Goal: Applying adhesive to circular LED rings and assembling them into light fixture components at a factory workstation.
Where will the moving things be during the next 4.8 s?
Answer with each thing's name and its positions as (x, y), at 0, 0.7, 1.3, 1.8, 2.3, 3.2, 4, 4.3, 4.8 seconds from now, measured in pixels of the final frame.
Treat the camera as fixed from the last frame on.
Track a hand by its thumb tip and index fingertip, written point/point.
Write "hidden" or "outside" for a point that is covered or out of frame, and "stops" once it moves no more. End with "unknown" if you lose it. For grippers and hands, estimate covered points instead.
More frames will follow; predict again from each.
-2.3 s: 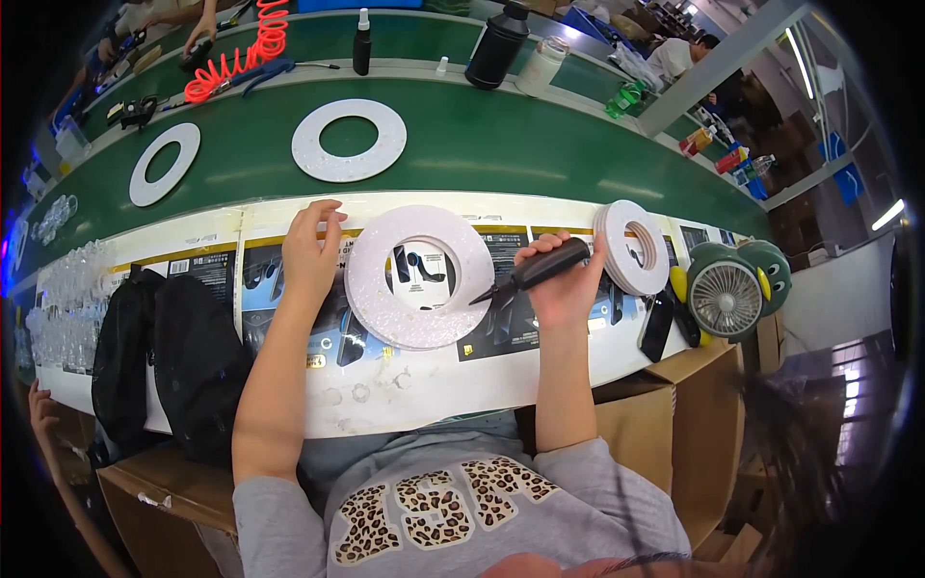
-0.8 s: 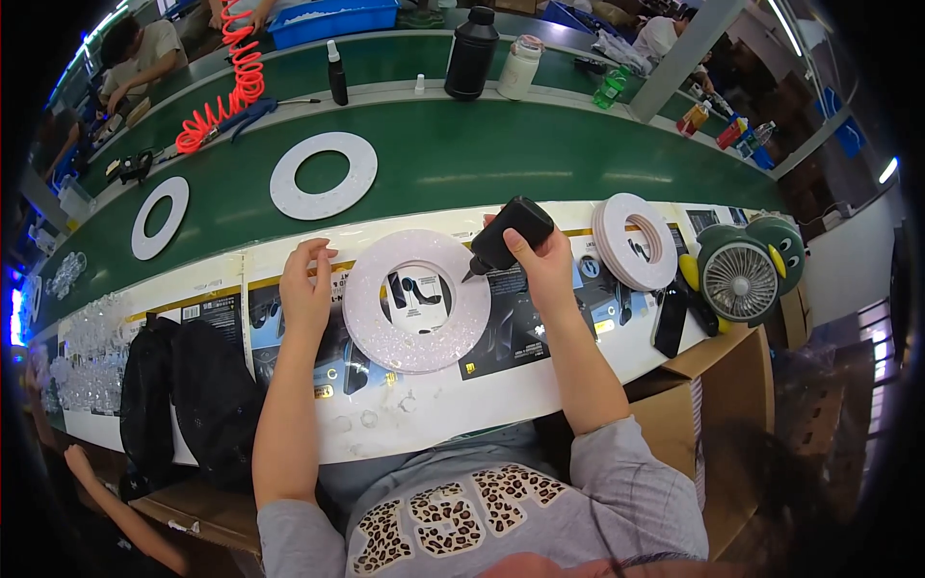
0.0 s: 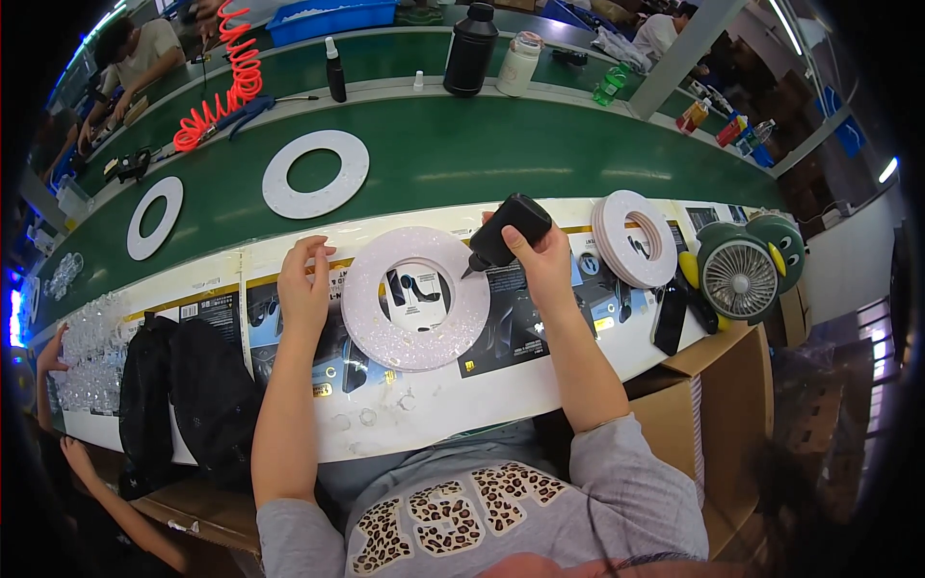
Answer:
black glue bottle: (512, 232) (515, 231) (507, 238) (519, 233) (531, 227) (530, 226) (525, 234) (523, 234) (531, 223)

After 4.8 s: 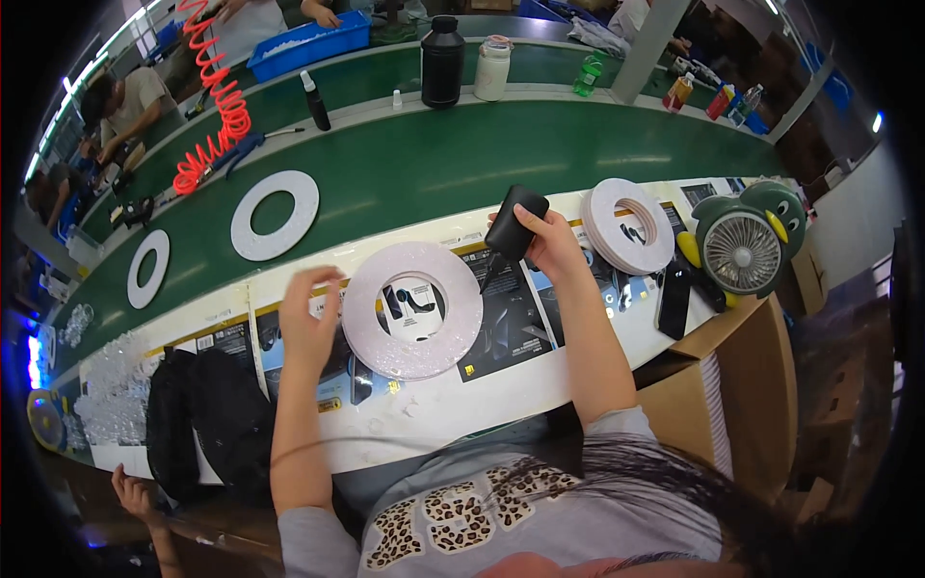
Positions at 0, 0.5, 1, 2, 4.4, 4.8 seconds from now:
black glue bottle: (515, 225) (524, 212) (527, 211) (490, 262) (479, 280) (456, 305)
white LED ring: (412, 308) (413, 308) (427, 156) stops
left hand: (335, 290)/(332, 273) (412, 379)/(432, 337) (409, 235)/(415, 191) (346, 294)/(340, 269) stops
right hand: (515, 206)/(506, 204) (543, 194)/(523, 190) (548, 193)/(528, 188) (469, 265)/(486, 241) (455, 283)/(459, 250) (433, 311)/(431, 278)

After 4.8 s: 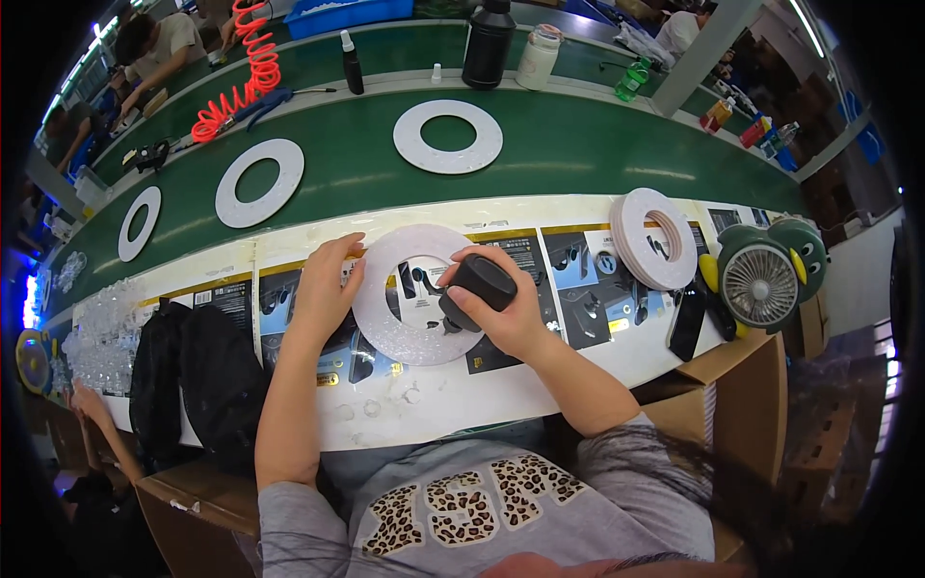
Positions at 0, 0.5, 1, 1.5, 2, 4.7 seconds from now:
black glue bottle: (477, 292) (468, 289) (476, 288) (479, 287) (484, 289) (509, 263)
right hand: (451, 295)/(455, 261) (448, 292)/(450, 259) (457, 287)/(459, 256) (459, 284)/(466, 250) (460, 292)/(458, 262) (487, 252)/(491, 228)

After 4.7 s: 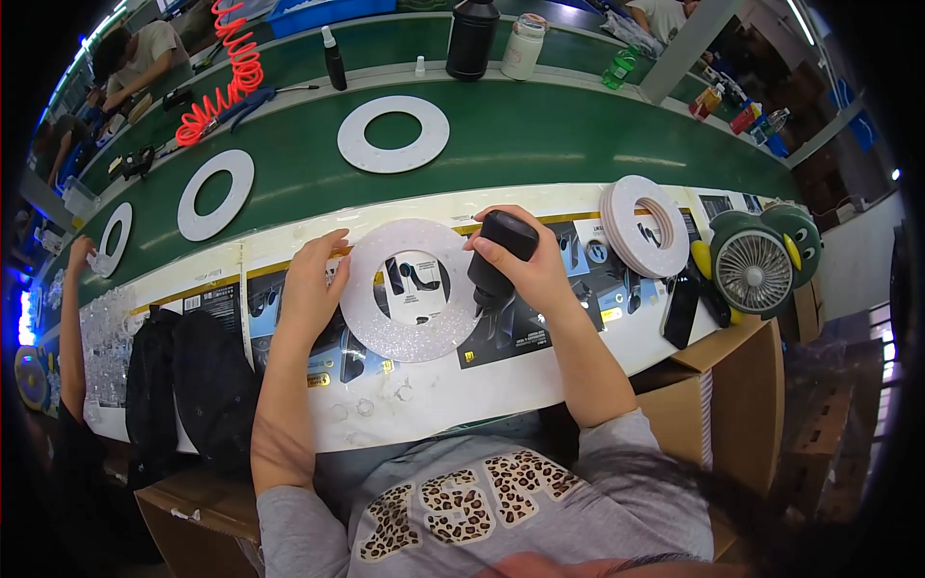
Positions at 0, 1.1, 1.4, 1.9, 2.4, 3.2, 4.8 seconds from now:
black glue bottle: (500, 256) (497, 258) (498, 256) (529, 234) (531, 228) (535, 211) (511, 294)
white LED ring: (409, 289) (409, 289) (409, 289) (409, 289) (415, 288) (393, 288) (420, 322)
right hand: (477, 245)/(480, 221) (474, 247)/(477, 222) (475, 244)/(479, 222) (523, 205)/(521, 195) (555, 188)/(534, 186) (582, 188)/(560, 179) (543, 235)/(519, 271)

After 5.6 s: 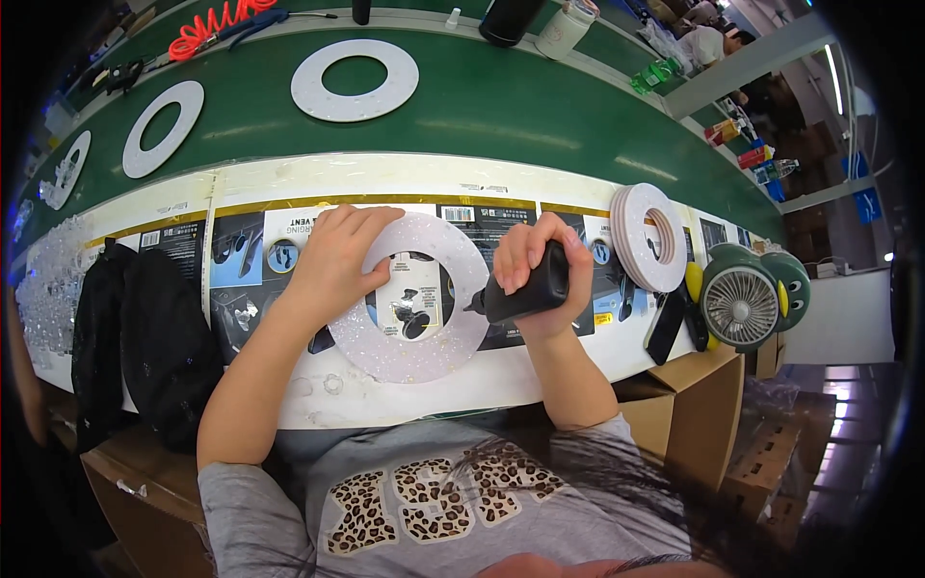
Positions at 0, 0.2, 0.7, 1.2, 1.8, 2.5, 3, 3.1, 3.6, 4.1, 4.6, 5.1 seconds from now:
black glue bottle: (526, 285) (541, 283) (536, 279) (533, 276) (558, 269) (548, 267) (559, 269) (561, 270) (541, 275) (540, 275) (564, 277) (577, 276)
right hand: (574, 230)/(542, 262) (600, 232)/(565, 260) (592, 229)/(558, 253) (588, 227)/(554, 254) (613, 222)/(581, 242) (599, 218)/(568, 241) (612, 223)/(580, 243) (617, 225)/(585, 246) (586, 222)/(557, 250) (583, 221)/(555, 249) (619, 227)/(589, 250) (639, 234)/(609, 254)

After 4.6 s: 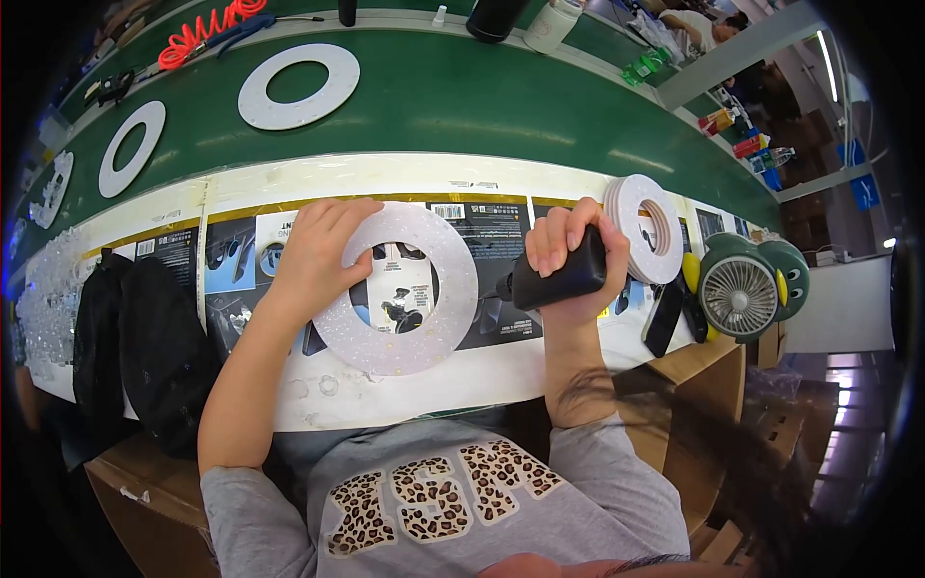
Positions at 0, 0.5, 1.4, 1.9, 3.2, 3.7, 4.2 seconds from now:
black glue bottle: (555, 272) (568, 270) (530, 273) (530, 272) (548, 254) (555, 255) (543, 257)
white LED ring: (395, 288) (403, 299) (412, 322) stops
left hand: (361, 253)/(376, 209) (372, 265)/(391, 221) (391, 286)/(417, 245) stops
right hand: (609, 219)/(579, 243) (630, 225)/(600, 246) (583, 226)/(553, 251) (583, 223)/(551, 248) (605, 211)/(572, 230) (619, 218)/(587, 232) (611, 223)/(573, 237)

